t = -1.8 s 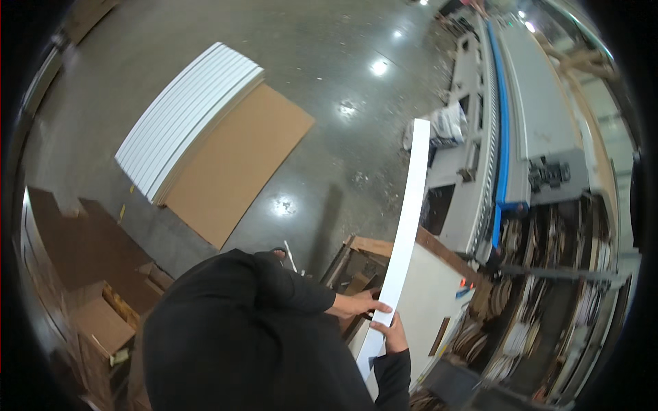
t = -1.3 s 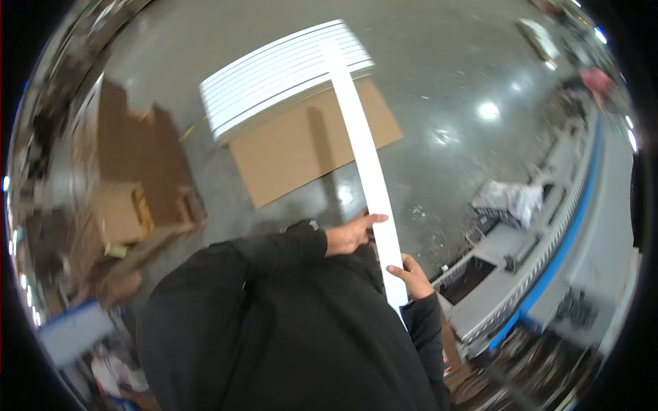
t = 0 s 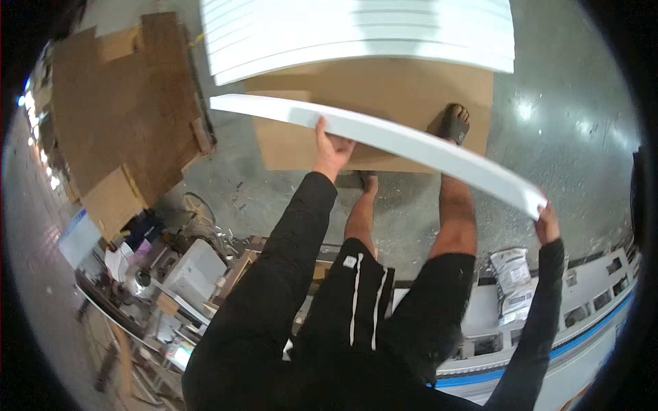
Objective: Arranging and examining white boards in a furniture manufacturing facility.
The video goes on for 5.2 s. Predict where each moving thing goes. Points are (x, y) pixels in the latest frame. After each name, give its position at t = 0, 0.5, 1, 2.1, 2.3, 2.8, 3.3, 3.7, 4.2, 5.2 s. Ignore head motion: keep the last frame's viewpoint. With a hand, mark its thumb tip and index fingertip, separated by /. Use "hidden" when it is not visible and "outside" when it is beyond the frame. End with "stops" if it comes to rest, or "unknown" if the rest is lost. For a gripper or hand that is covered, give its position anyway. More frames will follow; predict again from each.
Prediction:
bunch of long white boards: (386, 137) (401, 87) (399, 75) (383, 78) (400, 80) (359, 59) stops
left hand: (318, 116)/(336, 115) (336, 76)/(348, 80) (327, 68)/(334, 69) (318, 68)/(324, 67) (327, 70)/(332, 70) (343, 140)/(343, 147) (399, 187)/(399, 184) (296, 184)/(300, 183) (300, 248)/(306, 247) (346, 261)/(351, 259)
right hand: (540, 210)/(535, 190) (511, 101)/(504, 100) (497, 78)/(489, 77) (437, 125)/(445, 112) (470, 94)/(473, 87) (458, 133)/(462, 129) (429, 271)/(429, 269) (449, 289)/(450, 283) (487, 235)/(486, 228) (496, 209)/(493, 198)

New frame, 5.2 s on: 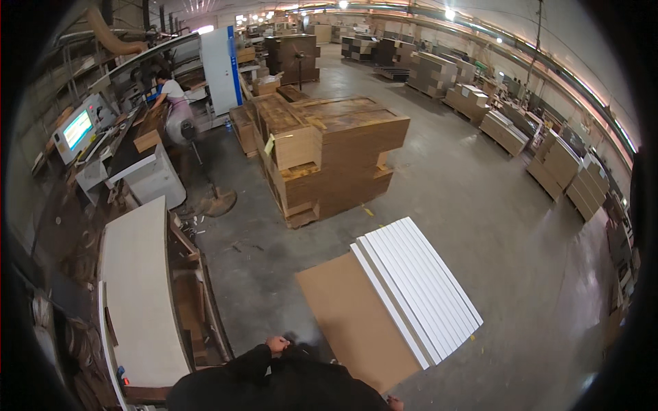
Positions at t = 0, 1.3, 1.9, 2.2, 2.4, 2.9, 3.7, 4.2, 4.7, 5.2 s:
left hand: (295, 342)/(292, 347) (237, 338)/(238, 341) (234, 238)/(239, 231) (212, 251)/(213, 243) (204, 261)/(205, 253) (179, 285)/(179, 279) (149, 279)/(147, 272) (136, 281)/(134, 275) (132, 293)/(130, 287) (134, 283)/(133, 279)
right hand: (392, 395)/(391, 393) (327, 309)/(329, 310) (239, 245)/(238, 244) (215, 255)/(213, 249) (208, 265)/(204, 258) (187, 289)/(181, 285) (150, 275)/(146, 272) (138, 279)/(133, 277) (136, 291)/(134, 289) (142, 282)/(139, 282)

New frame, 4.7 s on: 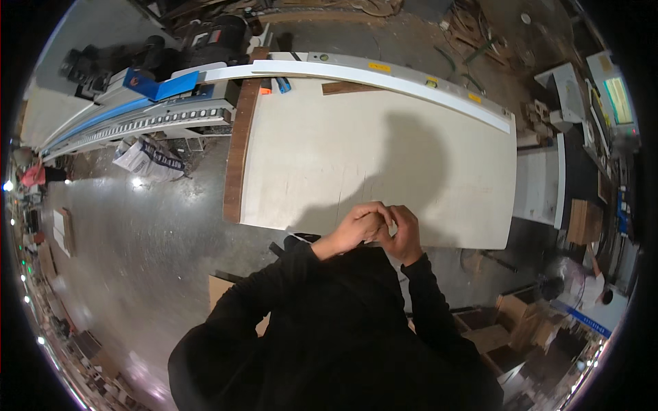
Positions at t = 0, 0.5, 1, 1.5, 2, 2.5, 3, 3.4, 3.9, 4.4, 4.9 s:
long narrow white board: (396, 84) (396, 84) (396, 84) (480, 115) (451, 148) (418, 163) (397, 207) (398, 213) (423, 214) (404, 211) (413, 209)
long narrow white board: (211, 75) (211, 75) (211, 75) (211, 75) (211, 75) (211, 75) (305, 81) (345, 118) (403, 188) (392, 199) (406, 202)
left hand: (378, 219)/(388, 224) (396, 224)/(401, 231) (425, 190)/(431, 189) (401, 97)/(399, 82) (344, 177)/(342, 154) (290, 177)/(281, 169) (265, 89)/(264, 65) (326, 127)/(324, 104) (390, 187)/(391, 176) (359, 208)/(362, 194) (366, 207)/(366, 189)
right hand: (379, 227)/(386, 220) (395, 231)/(399, 226) (404, 240)/(416, 226) (407, 270)/(416, 262) (417, 213)/(420, 199) (411, 163)/(409, 157) (383, 213)/(386, 204) (380, 216)/(384, 205) (413, 213)/(429, 194) (460, 215)/(480, 211) (492, 209)/(502, 211)

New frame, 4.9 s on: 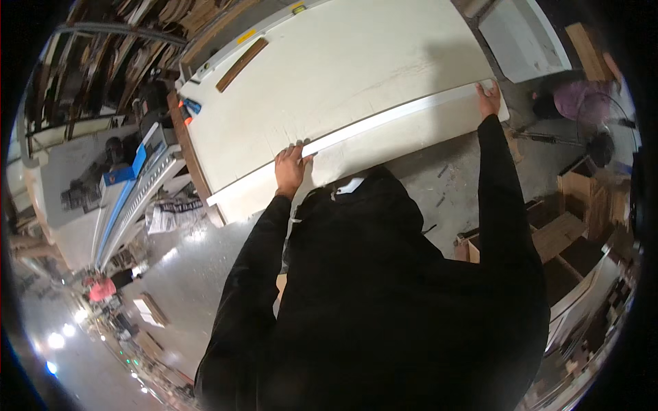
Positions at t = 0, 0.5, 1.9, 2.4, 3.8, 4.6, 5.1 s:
long narrow white board: (355, 132) (350, 132) (287, 162) stops
long narrow white board: (353, 127) (350, 128) (286, 158) stops
left hand: (310, 156)/(300, 140) (311, 155)/(300, 141) (205, 210)/(197, 188) (200, 209)/(195, 190) (198, 217)/(200, 208) (202, 228)/(207, 219) (201, 225)/(195, 224)
right hand: (472, 81)/(488, 77) (474, 80)/(489, 76) (225, 207)/(215, 202) (216, 206)/(207, 200) (210, 216)/(208, 208) (205, 226)/(200, 222) (201, 228)/(196, 225)

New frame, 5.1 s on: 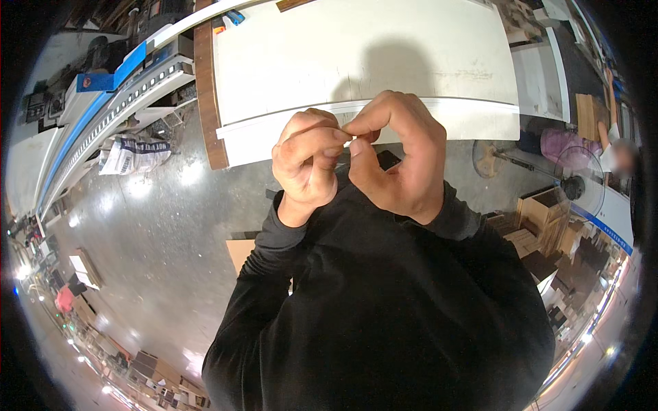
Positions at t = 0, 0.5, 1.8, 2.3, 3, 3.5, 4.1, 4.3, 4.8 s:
long narrow white board: (221, 7) (221, 7) (221, 7) (221, 7) (221, 7) (221, 7) (409, 15) (425, 53) (488, 102)
left hand: (338, 139)/(337, 133) (334, 147)/(325, 140) (309, 153)/(301, 134) (317, 147)/(318, 131) (315, 141)/(324, 128) (280, 21)/(267, 4) (313, 28)/(305, 13) (338, 48)/(329, 40) (355, 78)/(350, 72)
right hand: (356, 141)/(360, 133) (339, 143)/(343, 140) (301, 129)/(307, 121) (319, 127)/(320, 116) (331, 131)/(323, 123) (362, 168)/(362, 145) (388, 182)/(401, 163) (388, 174)/(399, 150) (415, 114)/(421, 91)

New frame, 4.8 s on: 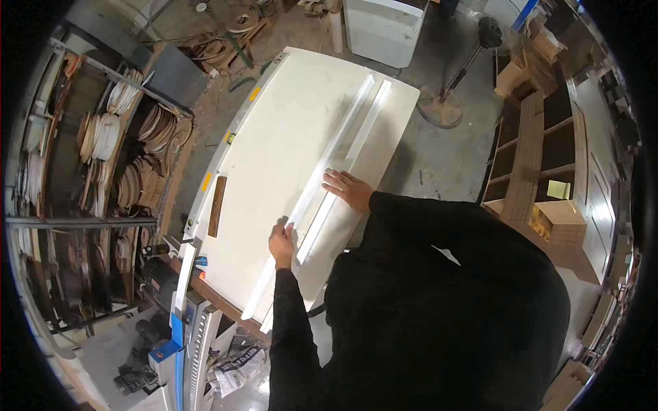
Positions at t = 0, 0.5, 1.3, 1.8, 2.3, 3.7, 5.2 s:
long narrow white board: (330, 201) (333, 210) (336, 197) (334, 199) (331, 212) (333, 215) (338, 201)
long narrow white board: (326, 199) (328, 208) (333, 194) (331, 196) (327, 210) (329, 213) (335, 199)
long narrow white board: (306, 197) (324, 197) (333, 181) (332, 184) (326, 199) (322, 215) (332, 197)
long narrow white board: (181, 293) (181, 293) (181, 293) (181, 293) (181, 293) (181, 293) (280, 214)
left hand: (290, 225)/(285, 224) (319, 246)/(297, 236) (317, 245)/(297, 240) (316, 247)/(297, 244) (315, 255)/(296, 250) (326, 236)/(307, 228) (274, 222)/(264, 203)
right hand: (343, 197)/(325, 183) (344, 188)/(326, 170) (383, 100)/(380, 76) (378, 98)/(379, 84) (373, 103)/(374, 91) (345, 183)/(321, 165) (323, 218)/(318, 215)

